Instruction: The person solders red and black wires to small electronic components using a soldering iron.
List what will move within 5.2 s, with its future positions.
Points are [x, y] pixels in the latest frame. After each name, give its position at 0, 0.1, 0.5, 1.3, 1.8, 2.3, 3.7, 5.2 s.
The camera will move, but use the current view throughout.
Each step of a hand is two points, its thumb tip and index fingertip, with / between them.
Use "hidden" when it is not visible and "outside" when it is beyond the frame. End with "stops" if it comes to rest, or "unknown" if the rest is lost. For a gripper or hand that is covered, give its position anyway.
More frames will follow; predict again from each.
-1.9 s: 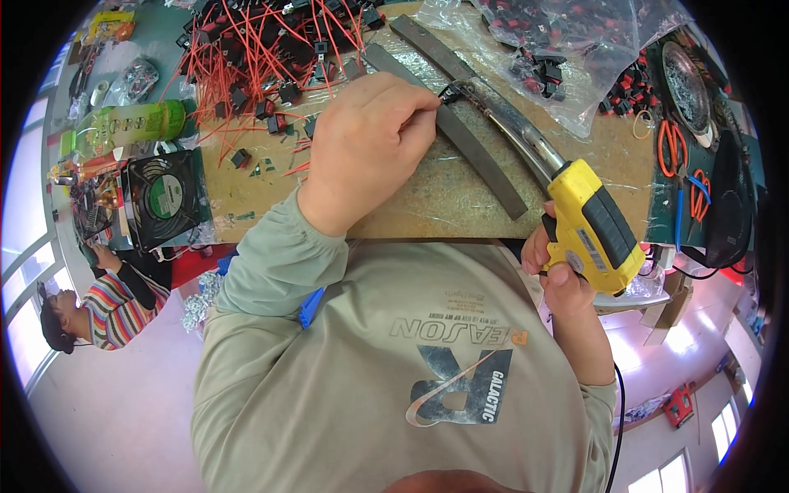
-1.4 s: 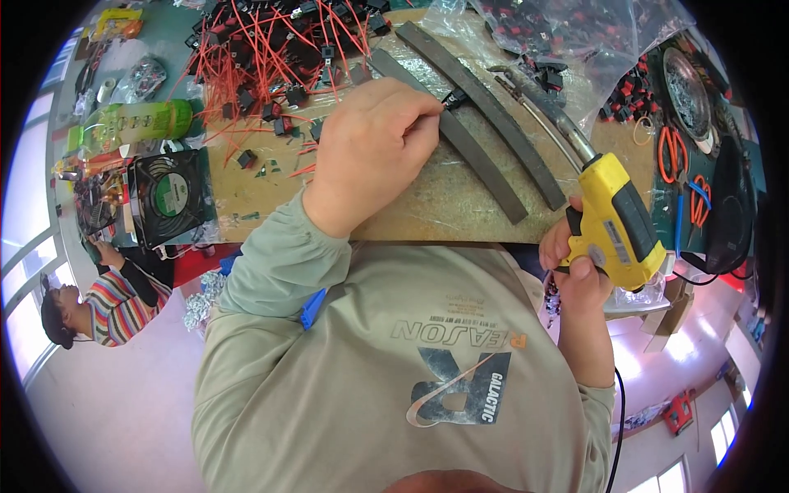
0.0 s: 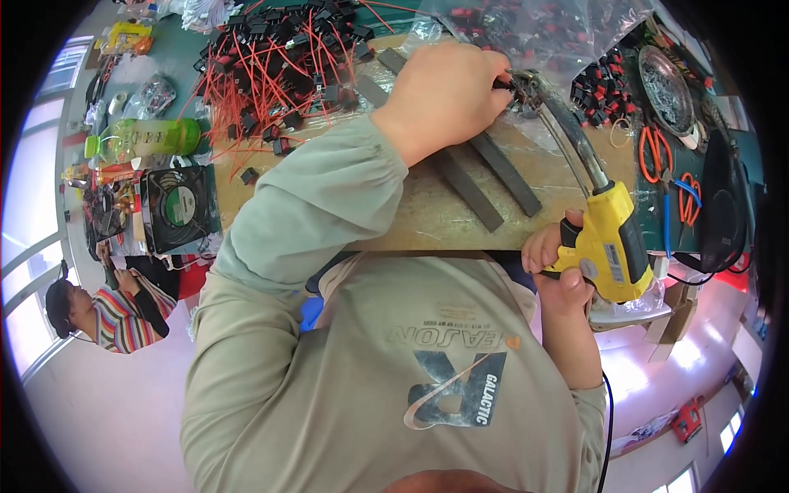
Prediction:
yellow soldering gun: [608, 207] [610, 209] [606, 207] [603, 205] [600, 204] [577, 202] [536, 213] [575, 196]
black rocker switch: [503, 84] [498, 80] [431, 118] stops
short red wire: hidden hidden hidden hidden [401, 151] [420, 127] [426, 128] [428, 132]
left hand: [504, 95]/[494, 81] [501, 95]/[493, 80] [436, 124]/[437, 104] [410, 141]/[401, 119] [382, 148]/[379, 141] [408, 135]/[410, 123] [418, 138]/[418, 132] [419, 137]/[419, 131]
right hand: [575, 282]/[568, 200] [575, 283]/[569, 201] [574, 283]/[565, 200] [571, 281]/[561, 201] [569, 279]/[559, 200] [551, 282]/[544, 210] [511, 279]/[513, 262] [548, 274]/[545, 225]

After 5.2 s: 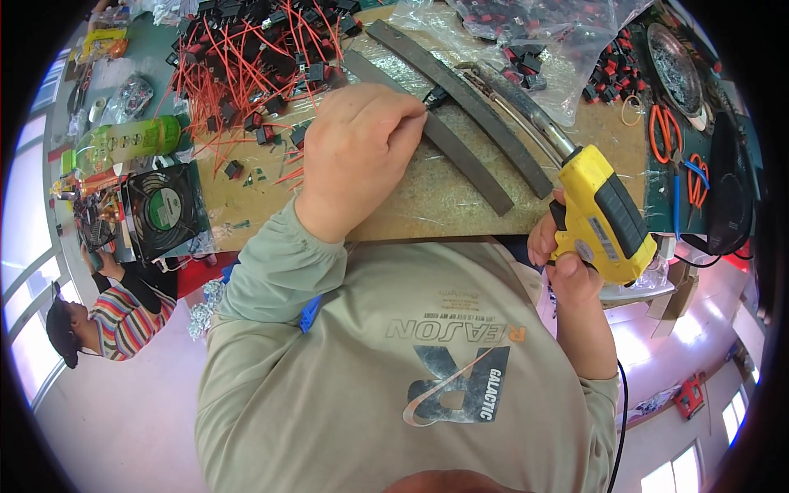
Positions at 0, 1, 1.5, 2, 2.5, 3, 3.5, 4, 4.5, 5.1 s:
yellow soldering gun: [588, 179] [597, 185] [627, 197] [642, 209] [621, 220] [618, 212] [614, 203] [607, 199] [607, 196] [550, 198]
black rocker switch: [435, 97] [341, 56] hidden hidden hidden hidden hidden hidden hidden hidden
black rocker switch: hidden hidden hidden [500, 78] [428, 83] [430, 93] stops
short red wire: [425, 110] [327, 66] hidden hidden hidden hidden hidden hidden hidden hidden
short red wire: hidden hidden hidden hidden hidden hidden hidden [391, 128] [402, 116] [421, 102]
left hand: [415, 116]/[415, 109] [318, 83]/[313, 72] [499, 67]/[496, 50] [510, 89]/[503, 67] [427, 94]/[422, 73] [393, 118]/[381, 93] [378, 133]/[374, 126] [386, 134]/[387, 122] [389, 125]/[386, 118] [408, 112]/[409, 106]
right hand: [560, 262]/[555, 208] [568, 267]/[554, 187] [589, 274]/[579, 185] [598, 279]/[594, 189] [573, 290]/[582, 197] [572, 286]/[574, 191] [573, 284]/[571, 189] [569, 284]/[564, 187] [569, 285]/[564, 188] [520, 284]/[522, 214]

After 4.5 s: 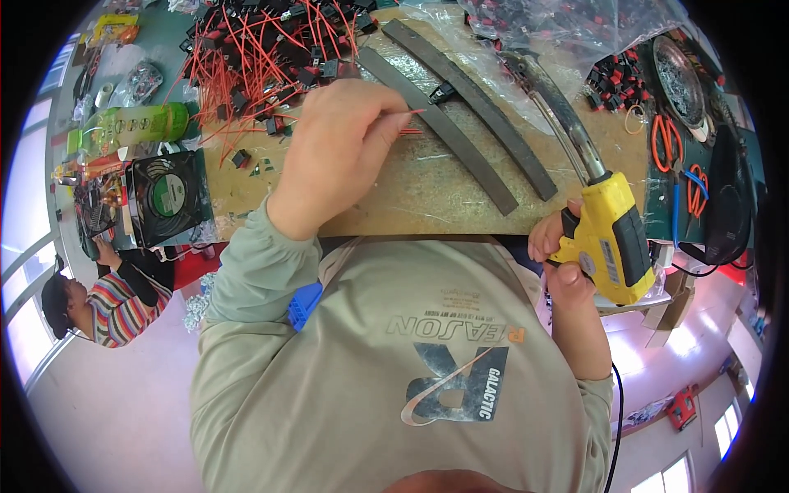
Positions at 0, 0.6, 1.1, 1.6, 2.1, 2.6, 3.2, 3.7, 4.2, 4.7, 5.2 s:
yellow soldering gun: [608, 200] [552, 200] [544, 194] [547, 197] [560, 204] [585, 192] [580, 191] [590, 184] [616, 205] [711, 252] [716, 242]
clear plastic bag: [567, 37] [567, 37] [567, 37] [567, 37] [567, 37] [567, 37] [567, 37] [567, 37] [567, 37] [551, 9] outside
black rocker switch: [443, 92] [443, 92] [443, 92] [443, 92] [443, 92] [443, 92] [443, 92] [422, 90] hidden hidden hidden
short red wire: [412, 112] [431, 100] hidden hidden hidden [430, 102] [431, 101] [412, 99] hidden hidden hidden
left hand: [399, 121]/[396, 114] [418, 109]/[419, 103] [416, 108]/[418, 102] [418, 108]/[418, 104] [418, 108]/[420, 100] [420, 110]/[420, 103] [418, 109]/[419, 105] [393, 104]/[395, 93] [347, 83]/[341, 68] unknown
right hand: [569, 284]/[567, 191] [520, 282]/[524, 215] [509, 270]/[517, 221] [510, 265]/[520, 224] [525, 282]/[530, 210] [557, 273]/[554, 193] [542, 273]/[546, 194] [562, 267]/[557, 189] [584, 277]/[570, 194] [671, 303]/[674, 219] [686, 283]/[685, 215]

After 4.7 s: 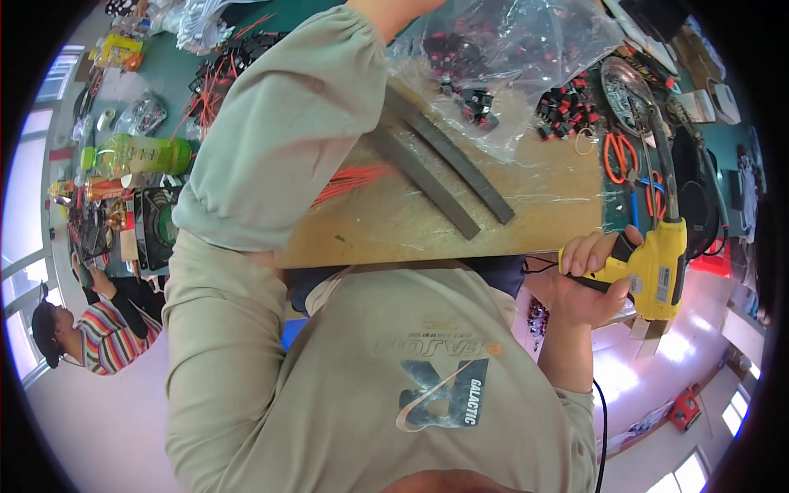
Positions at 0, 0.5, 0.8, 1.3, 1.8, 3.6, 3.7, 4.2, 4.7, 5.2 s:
yellow soldering gun: [664, 242] [672, 234] [668, 234] [659, 221] [655, 214] [626, 172] [620, 191] [628, 174] [639, 204] [608, 164]
clear plastic bag: [505, 59] [507, 33] [472, 114] [391, 157] [385, 85] [498, 43] [613, 191] [664, 323] [615, 295] [615, 295]
black rocker switch: hidden hidden hidden hidden [460, 166] [460, 166] [460, 166] [449, 164] [438, 162] [428, 161]
left hand: outside outside [414, 119]/[414, 101] [323, 203]/[311, 194] [320, 67]/[296, 47] outside [615, 7]/[623, 23] [686, 331]/[673, 316] [466, 202]/[463, 179] [427, 172]/[422, 148]
right hand: [631, 292]/[626, 222] [646, 275]/[639, 218] [642, 277]/[638, 219] [630, 267]/[626, 210] [629, 255]/[623, 205] [596, 200]/[581, 195] [586, 205]/[576, 202] [607, 212]/[593, 196] [612, 239]/[603, 197] [588, 217]/[569, 167]

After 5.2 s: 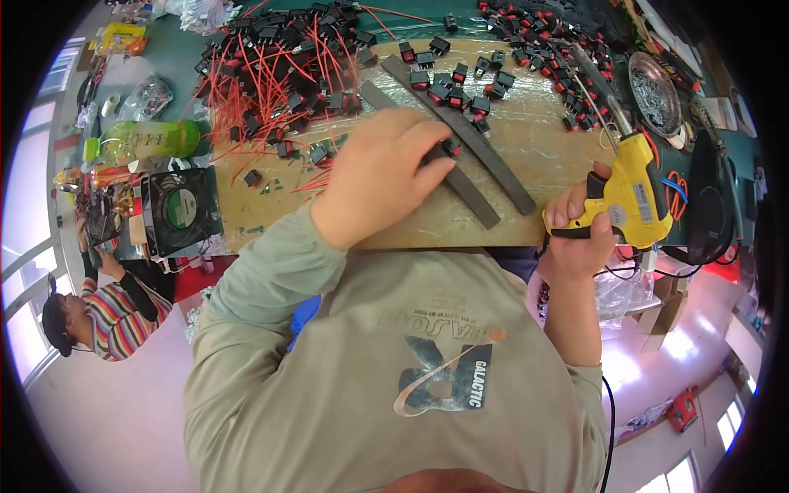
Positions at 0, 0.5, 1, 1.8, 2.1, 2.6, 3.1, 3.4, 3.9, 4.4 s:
yellow soldering gun: [632, 163] [629, 157] [627, 156] [626, 156] [626, 157] [598, 190] [553, 234] [548, 236] stops
black rocker switch: [450, 149] [435, 136] [441, 136] stops
short red wire: hidden hidden hidden hidden [401, 156] [388, 136] [422, 150] [427, 153] [428, 153] hidden
left hand: [448, 159]/[443, 134] [444, 144]/[436, 127] [455, 149]/[444, 121] [439, 148]/[435, 126] [388, 164]/[381, 151] [388, 145]/[385, 137] [418, 153]/[421, 142] stops
right hand: [609, 216]/[592, 161] [611, 215]/[590, 161] [609, 216]/[587, 161] [610, 213]/[586, 160] [607, 218]/[585, 160] [570, 262]/[561, 182] [531, 296]/[525, 234] [527, 289]/[520, 259] [518, 283]/[518, 264] [518, 285]/[516, 260]

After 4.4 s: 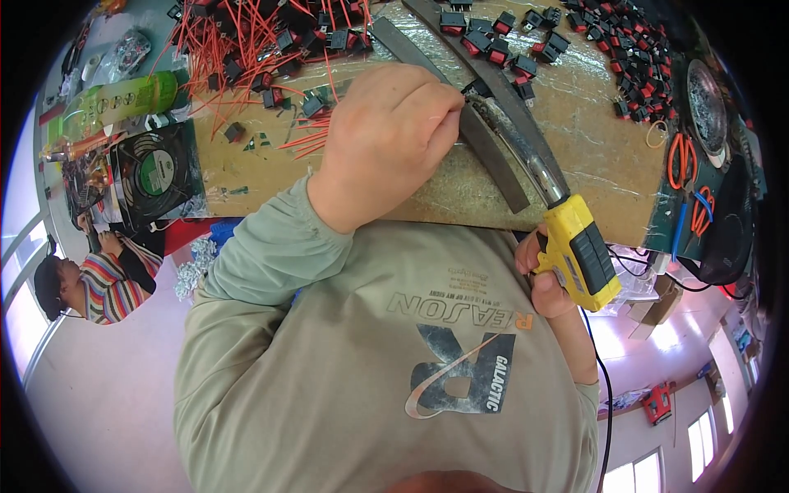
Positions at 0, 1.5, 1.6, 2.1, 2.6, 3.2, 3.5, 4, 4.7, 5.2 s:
yellow soldering gun: [572, 222] [644, 210] [643, 210] [646, 209] [645, 209] [643, 205] [643, 206] [643, 205] [575, 224] [571, 222]
black rocker switch: [477, 89] [426, 71] [352, 42] hidden hidden hidden hidden hidden hidden hidden
black rocker switch: hidden hidden hidden hidden [451, 54] [475, 91] stops
short red wire: hidden [388, 87] [325, 54] hidden hidden hidden hidden hidden hidden hidden
short red wire: hidden hidden hidden hidden hidden hidden hidden [420, 105] [452, 102] [458, 102]
right hand: [534, 276]/[535, 245] [609, 279]/[602, 194] [609, 279]/[602, 193] [611, 276]/[603, 192] [608, 278]/[601, 192] [606, 275]/[599, 190] [605, 275]/[600, 191] [607, 273]/[602, 192] [536, 291]/[538, 249] [529, 278]/[535, 245]

